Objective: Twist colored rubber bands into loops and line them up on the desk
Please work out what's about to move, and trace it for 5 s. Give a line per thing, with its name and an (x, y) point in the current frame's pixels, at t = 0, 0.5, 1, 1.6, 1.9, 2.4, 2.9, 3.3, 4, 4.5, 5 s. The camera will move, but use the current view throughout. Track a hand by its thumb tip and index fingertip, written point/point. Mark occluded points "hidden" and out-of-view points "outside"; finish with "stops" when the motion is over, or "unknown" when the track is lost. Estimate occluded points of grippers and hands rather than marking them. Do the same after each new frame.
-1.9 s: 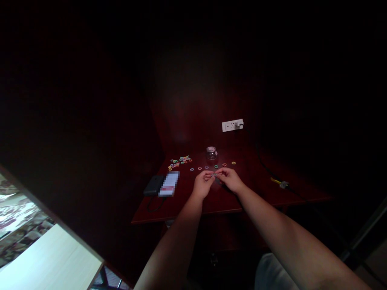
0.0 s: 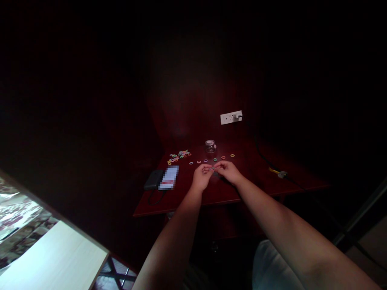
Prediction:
right hand: (214, 169)/(214, 168) (214, 168)/(215, 169) (215, 166)/(215, 169) (215, 168)/(216, 168) (215, 169)/(217, 168) (215, 169)/(215, 167) (215, 169)/(214, 167) (225, 159)/(214, 161) (215, 169)/(214, 168) stops

